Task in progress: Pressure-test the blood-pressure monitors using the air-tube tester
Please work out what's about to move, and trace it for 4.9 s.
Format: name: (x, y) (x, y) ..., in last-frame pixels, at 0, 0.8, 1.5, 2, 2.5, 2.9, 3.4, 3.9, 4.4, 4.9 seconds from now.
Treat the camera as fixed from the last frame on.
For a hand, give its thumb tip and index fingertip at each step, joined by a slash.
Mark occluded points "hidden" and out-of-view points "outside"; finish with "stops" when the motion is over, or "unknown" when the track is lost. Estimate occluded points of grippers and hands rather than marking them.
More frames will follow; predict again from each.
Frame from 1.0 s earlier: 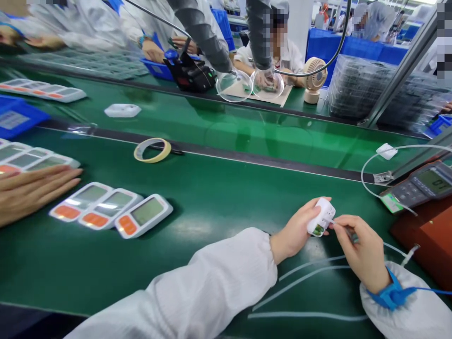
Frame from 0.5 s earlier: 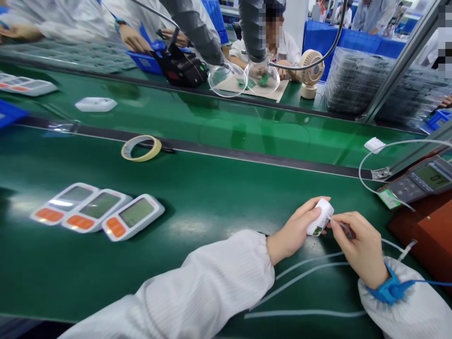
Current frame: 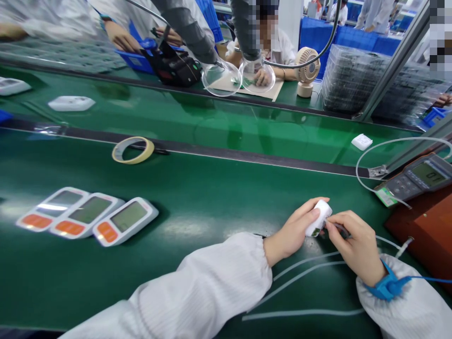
white and orange blood-pressure monitor: (319, 218) (321, 223) (321, 221) (318, 217) (324, 209) stops
translucent air tube: (336, 225) (339, 234) (341, 233) (339, 223) (390, 244) (396, 246) stops
left hand: (322, 209)/(329, 201) (323, 217)/(330, 204) (322, 216)/(328, 202) (322, 213)/(321, 195) (322, 210)/(318, 189) (328, 222)/(318, 190) (331, 224)/(322, 193) stops
right hand: (331, 224)/(325, 227) (331, 227)/(328, 236) (332, 226)/(329, 231) (333, 222)/(331, 217) (326, 221)/(332, 195) stops

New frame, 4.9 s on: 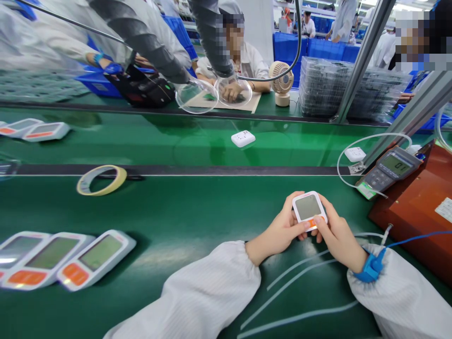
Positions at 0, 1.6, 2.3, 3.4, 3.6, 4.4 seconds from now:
white and orange blood-pressure monitor: (309, 210) (326, 187) stops
white and orange blood-pressure monitor: (97, 259) (97, 259) hidden (306, 224) stops
translucent air tube: (366, 234) hidden (339, 206) stops
translucent air tube: (300, 262) (300, 262) (287, 237) (318, 223) (318, 224) (321, 229)
left hand: (314, 223)/(306, 196) (306, 213)/(304, 196) unknown
right hand: (316, 217)/(314, 196) (335, 198)/(338, 181) (302, 242)/(288, 239) (312, 223)/(309, 226) (313, 224)/(309, 228) (313, 225)/(311, 233)

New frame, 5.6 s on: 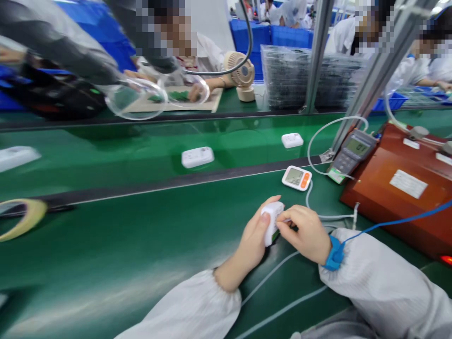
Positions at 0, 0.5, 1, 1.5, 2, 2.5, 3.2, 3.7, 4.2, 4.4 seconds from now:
white and orange blood-pressure monitor: (272, 222) (275, 218) (282, 203) (282, 201) (277, 204) stops
translucent air tube: (329, 226) (335, 222) (298, 192) (315, 206) (335, 221) stops
left hand: (270, 210)/(279, 198) (271, 209)/(271, 194) (277, 201)/(271, 186) (282, 214)/(271, 187) stops
right hand: (280, 221)/(279, 228) (277, 216)/(278, 218) (273, 222)/(282, 186) (286, 211)/(286, 188) stops

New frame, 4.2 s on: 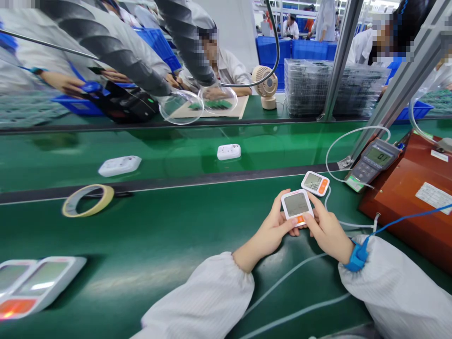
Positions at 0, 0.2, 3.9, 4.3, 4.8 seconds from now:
white and orange blood-pressure monitor: (297, 207) (297, 207) (283, 193) stops
translucent air tube: (352, 230) (352, 230) (314, 199) stops
right hand: (306, 215)/(303, 193) (306, 215)/(303, 193) (287, 220)/(287, 218) (288, 221)/(289, 217) (288, 226)/(289, 224)

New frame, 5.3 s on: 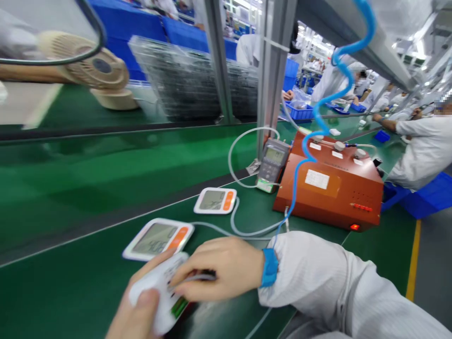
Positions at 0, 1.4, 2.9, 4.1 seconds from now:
white and orange blood-pressure monitor: (161, 290) (170, 293) (182, 263) (182, 262)
left hand: (161, 275)/(177, 250) (147, 295)/(184, 251) (181, 281)/(173, 240) (183, 279)/(174, 240)
right hand: (172, 292)/(174, 286) (182, 288)/(183, 301) (192, 267)/(194, 227) (192, 266)/(193, 228)

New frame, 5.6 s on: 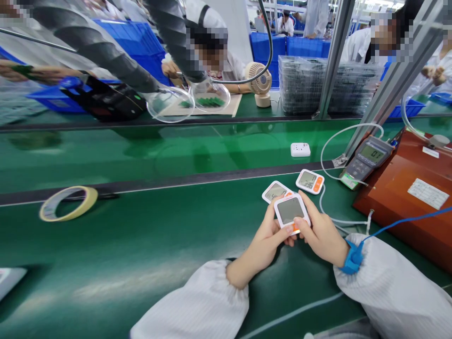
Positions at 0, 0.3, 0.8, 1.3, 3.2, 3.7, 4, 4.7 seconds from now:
white and orange blood-pressure monitor: (292, 213) (291, 213) (292, 213) (301, 206) (305, 214) stops
white and orange blood-pressure monitor: hidden hidden hidden hidden (170, 212) (282, 240) stops
translucent air tube: (293, 312) (293, 312) (293, 312) (293, 312) (278, 244) (322, 281) (319, 282) (320, 285)
left hand: (296, 224)/(287, 197) (296, 225)/(286, 197) (295, 226)/(286, 197) (293, 222)/(286, 200) (177, 208)/(163, 196) (274, 230)/(290, 212) stops
right hand: (298, 219)/(297, 193) (298, 219)/(297, 193) (297, 220)/(296, 193) (306, 212)/(300, 197) (303, 245)/(275, 244) (294, 231)/(291, 237) (292, 236)/(290, 244) (291, 239)/(289, 246)

